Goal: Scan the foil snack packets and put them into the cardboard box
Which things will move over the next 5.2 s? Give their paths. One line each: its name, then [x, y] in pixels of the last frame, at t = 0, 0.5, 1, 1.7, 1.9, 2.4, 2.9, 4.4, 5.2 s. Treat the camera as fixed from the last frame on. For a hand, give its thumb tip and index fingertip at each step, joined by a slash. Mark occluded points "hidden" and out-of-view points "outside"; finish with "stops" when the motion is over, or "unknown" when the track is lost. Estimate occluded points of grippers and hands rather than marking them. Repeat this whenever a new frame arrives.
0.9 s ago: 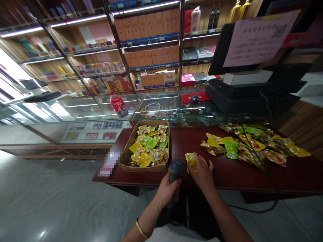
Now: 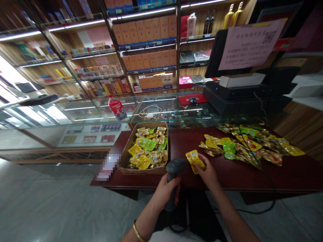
yellow snack packet: [194, 161] [152, 154] stops
gold foil snack packet: [203, 146] [203, 146] [193, 153] [190, 158] [191, 158] [191, 158] [176, 142] hidden hidden
gold foil snack packet: [213, 152] [213, 152] [213, 152] [213, 152] [213, 152] [213, 152] [213, 152] [199, 161] [171, 134]
right hand: [195, 164]/[198, 155] [172, 143]/[171, 135] [199, 158]/[190, 153] [191, 164]/[192, 151] [192, 163]/[192, 152] [193, 163]/[195, 150] [176, 147]/[183, 134] [203, 164]/[200, 155] [172, 135]/[172, 129]

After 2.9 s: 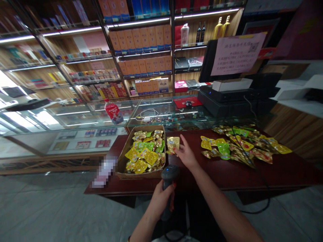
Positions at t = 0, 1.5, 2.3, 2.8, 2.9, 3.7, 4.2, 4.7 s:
handheld barcode scanner: [170, 176] [177, 172] [170, 174] [173, 175] [174, 175] [176, 168] [176, 166] [178, 167]
gold foil snack packet: [210, 154] [196, 162] [168, 136] [158, 135] [158, 135] hidden hidden hidden
yellow snack packet: [206, 143] [206, 143] [206, 143] [205, 139] [199, 144] [195, 156] stops
left hand: [177, 182]/[173, 186] [183, 183]/[179, 185] [176, 181]/[172, 185] [180, 181]/[176, 186] [181, 181]/[176, 185] [182, 175]/[178, 178] [183, 173]/[179, 175] [186, 174]/[181, 176]
right hand: [174, 149]/[180, 136] [200, 166]/[197, 157] [169, 137]/[169, 132] [198, 146]/[201, 141] [196, 151]/[197, 145] [195, 158]/[197, 149] stops

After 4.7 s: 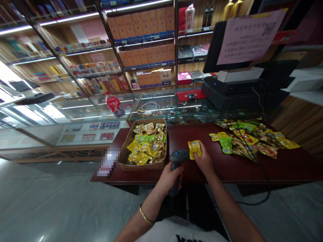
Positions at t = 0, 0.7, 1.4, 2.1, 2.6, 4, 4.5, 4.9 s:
handheld barcode scanner: [178, 159] [178, 159] [177, 160] [176, 162] [176, 161] [176, 163] [173, 163] [172, 164]
yellow snack packet: [194, 149] [195, 149] [195, 148] [146, 143] stops
yellow snack packet: [217, 136] [217, 136] [217, 136] [217, 136] [197, 143] [194, 150] stops
left hand: [185, 167]/[181, 168] [185, 167]/[181, 169] [183, 167]/[179, 168] [182, 166]/[178, 168] [183, 167]/[179, 169] [181, 168]/[178, 169] [179, 171]/[177, 172] [178, 171]/[176, 176]
right hand: [196, 152]/[200, 141] [195, 151]/[199, 141] [195, 152]/[199, 141] [189, 136]/[189, 130] [191, 148]/[190, 143] [194, 152]/[201, 140] [195, 153]/[195, 144] [196, 154]/[195, 144]

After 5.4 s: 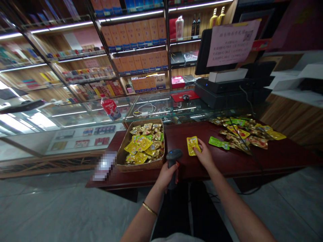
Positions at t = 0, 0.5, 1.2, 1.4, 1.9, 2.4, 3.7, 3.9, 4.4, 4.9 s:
handheld barcode scanner: [173, 159] [171, 160] [173, 158] [175, 158] [174, 158] [175, 160] [186, 163] [187, 162] [182, 161] [176, 158]
yellow snack packet: [193, 145] [144, 143] stops
green snack packet: [219, 143] [219, 143] [216, 141] [205, 145] [204, 145] [198, 152] [203, 152] [203, 152] [201, 153] [150, 140]
left hand: [179, 163]/[177, 166] [179, 163]/[176, 164] [180, 162]/[176, 166] [181, 162]/[177, 166] [181, 163]/[177, 166] [181, 164]/[178, 167] [192, 171]/[188, 173] [193, 171]/[189, 172] [187, 168]/[184, 169] [182, 163]/[179, 164]
right hand: [194, 147]/[196, 139] [154, 133]/[157, 124] [210, 143]/[210, 138] [201, 149]/[198, 148] [204, 148]/[212, 141] [204, 152]/[203, 144] [202, 151]/[212, 139] [202, 151]/[213, 139] [201, 150]/[207, 140] [168, 130]/[171, 122]

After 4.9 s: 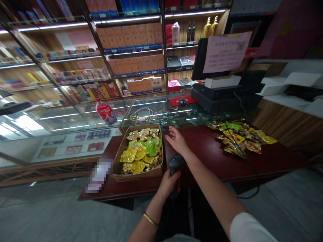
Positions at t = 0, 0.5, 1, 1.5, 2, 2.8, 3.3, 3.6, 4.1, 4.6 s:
gold foil snack packet: [222, 138] [222, 138] [212, 148] [204, 146] [195, 153] [191, 154] [194, 150] stops
left hand: [182, 171]/[179, 172] [184, 173]/[180, 173] [185, 173]/[181, 174] [185, 173]/[181, 174] [184, 173]/[181, 174] [184, 173]/[180, 174] [182, 173]/[179, 173] [181, 173]/[179, 173] [183, 178]/[181, 178] [182, 178]/[180, 179]
right hand: [168, 136]/[170, 128] [222, 149]/[226, 143] [213, 152]/[214, 144] [202, 151]/[205, 143] [197, 155]/[199, 146] [195, 152]/[191, 151] [195, 156]/[193, 146] [197, 155]/[198, 144] stops

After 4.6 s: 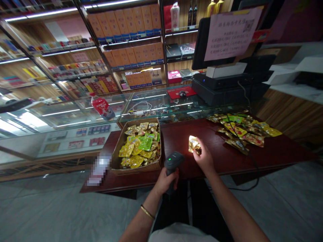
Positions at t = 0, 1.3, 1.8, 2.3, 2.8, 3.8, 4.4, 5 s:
gold foil snack packet: [194, 144] [149, 142] stops
gold foil snack packet: hidden [212, 117] [201, 127] [198, 141] [187, 147] [191, 145] stops
green and yellow snack packet: hidden hidden [218, 120] [210, 123] stops
left hand: [179, 172]/[177, 173] [180, 165]/[177, 166] [179, 164]/[176, 166] [180, 166]/[177, 166] [180, 167]/[177, 166] [179, 167]/[177, 167] stops
right hand: [196, 150]/[197, 137] [207, 124]/[211, 119] [201, 127]/[201, 123] [200, 138]/[202, 131] [190, 148]/[193, 141] [194, 148]/[193, 143] [195, 148]/[193, 143] [194, 147]/[196, 141]

